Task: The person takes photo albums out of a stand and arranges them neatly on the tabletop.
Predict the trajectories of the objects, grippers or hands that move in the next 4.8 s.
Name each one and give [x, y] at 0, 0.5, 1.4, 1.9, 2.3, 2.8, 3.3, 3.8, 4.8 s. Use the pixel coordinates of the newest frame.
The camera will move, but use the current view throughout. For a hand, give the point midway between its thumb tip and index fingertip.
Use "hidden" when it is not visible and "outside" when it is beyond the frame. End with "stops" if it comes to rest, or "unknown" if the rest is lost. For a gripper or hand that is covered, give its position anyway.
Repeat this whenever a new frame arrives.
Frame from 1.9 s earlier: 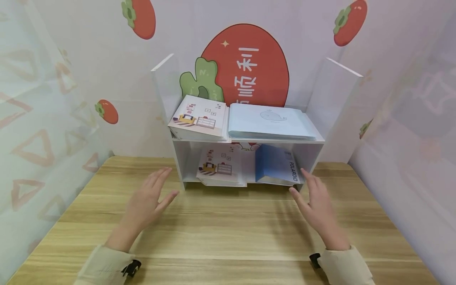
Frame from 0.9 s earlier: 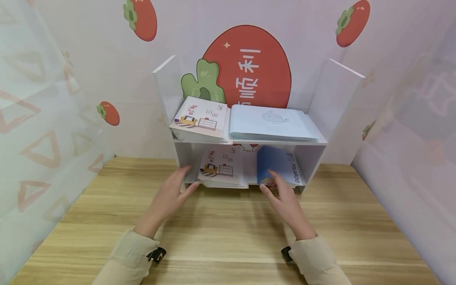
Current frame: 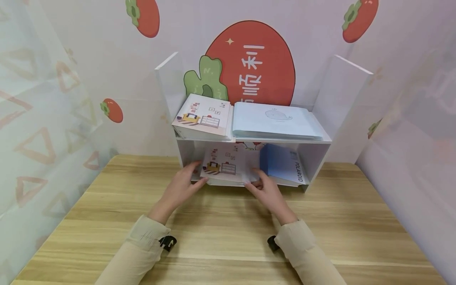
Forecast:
stack of pink illustrated albums: [224, 164] [224, 163] [226, 165] [225, 165] [225, 166] [224, 167] [224, 168] [225, 170] [226, 175]
left hand: [204, 171] [206, 169] [208, 173] [206, 172] [205, 173] [205, 177] [205, 178] [206, 181] [207, 190]
right hand: [248, 177] [244, 176] [243, 178] [246, 177] [246, 177] [245, 179] [245, 183] [246, 186] [248, 193]

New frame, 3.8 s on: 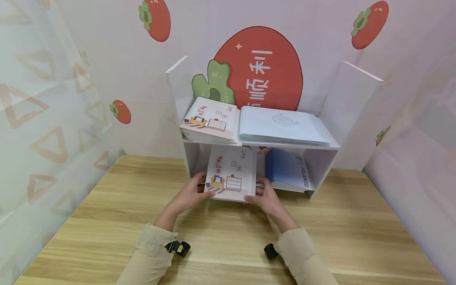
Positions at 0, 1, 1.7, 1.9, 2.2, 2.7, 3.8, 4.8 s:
stack of pink illustrated albums: [231, 173] [232, 177] [231, 184] [230, 185] [227, 188] [222, 194] [207, 206] [184, 212]
left hand: [211, 184] [212, 193] [211, 199] [209, 200] [206, 203] [201, 209] [184, 222] [159, 228]
right hand: [251, 190] [253, 196] [253, 201] [252, 203] [250, 207] [244, 214] [227, 225] [203, 231]

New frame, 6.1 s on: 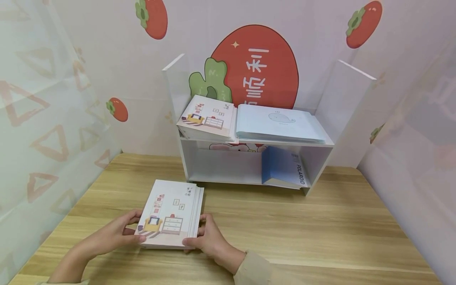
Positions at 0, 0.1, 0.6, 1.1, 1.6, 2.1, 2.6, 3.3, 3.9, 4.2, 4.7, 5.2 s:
left hand: [146, 227] [146, 227] [145, 229] [145, 229] [145, 229] [144, 229] [145, 229] [141, 220] [153, 209] [169, 205] [186, 197] [204, 192]
right hand: [188, 232] [187, 232] [187, 234] [187, 235] [188, 235] [194, 235] [196, 236] [211, 225] [229, 212] [237, 206] [252, 197] [266, 189]

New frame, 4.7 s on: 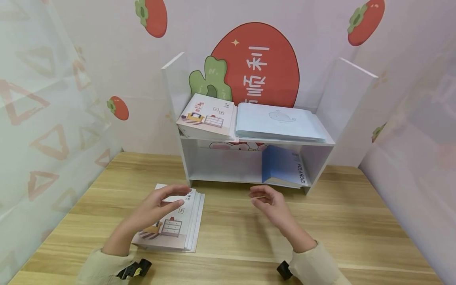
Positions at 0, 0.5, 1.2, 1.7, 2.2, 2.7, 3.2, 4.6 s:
left hand: [186, 196] [204, 191] [222, 185] [234, 177] [247, 177] [261, 176] [267, 177] [267, 181]
right hand: [252, 196] [266, 188] [285, 177] [298, 170] [309, 171] [311, 174] [307, 178] [303, 184]

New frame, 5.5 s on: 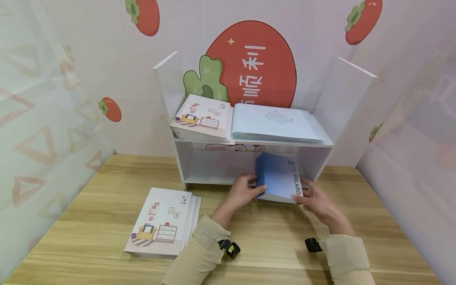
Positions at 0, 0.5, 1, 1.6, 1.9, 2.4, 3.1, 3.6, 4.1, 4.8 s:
stack of blue Polaroid albums: [279, 177] [278, 178] [278, 181] [280, 180] [281, 178] [281, 177] [272, 177] [263, 178] [254, 180] [244, 185]
left hand: [263, 183] [261, 185] [263, 191] [262, 187] [264, 186] [263, 183] [253, 184] [244, 185] [234, 187] [223, 194]
right hand: [298, 188] [299, 187] [299, 189] [300, 188] [302, 187] [302, 185] [293, 184] [283, 185] [274, 186] [264, 192]

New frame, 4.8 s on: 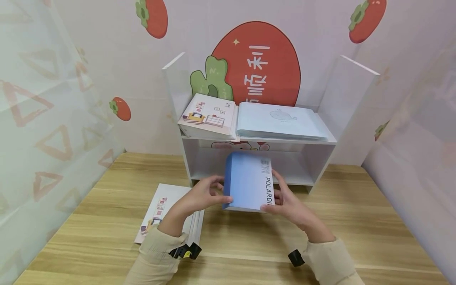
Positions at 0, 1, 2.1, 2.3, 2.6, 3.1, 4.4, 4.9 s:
stack of blue Polaroid albums: [249, 181] [236, 192] [226, 206] [226, 209] [226, 211] [225, 216] [224, 222] [225, 222]
left hand: [228, 190] [216, 200] [206, 214] [206, 216] [206, 218] [204, 224] stops
right hand: [267, 188] [254, 198] [245, 212] [244, 214] [245, 216] [243, 221] [243, 226] [249, 226]

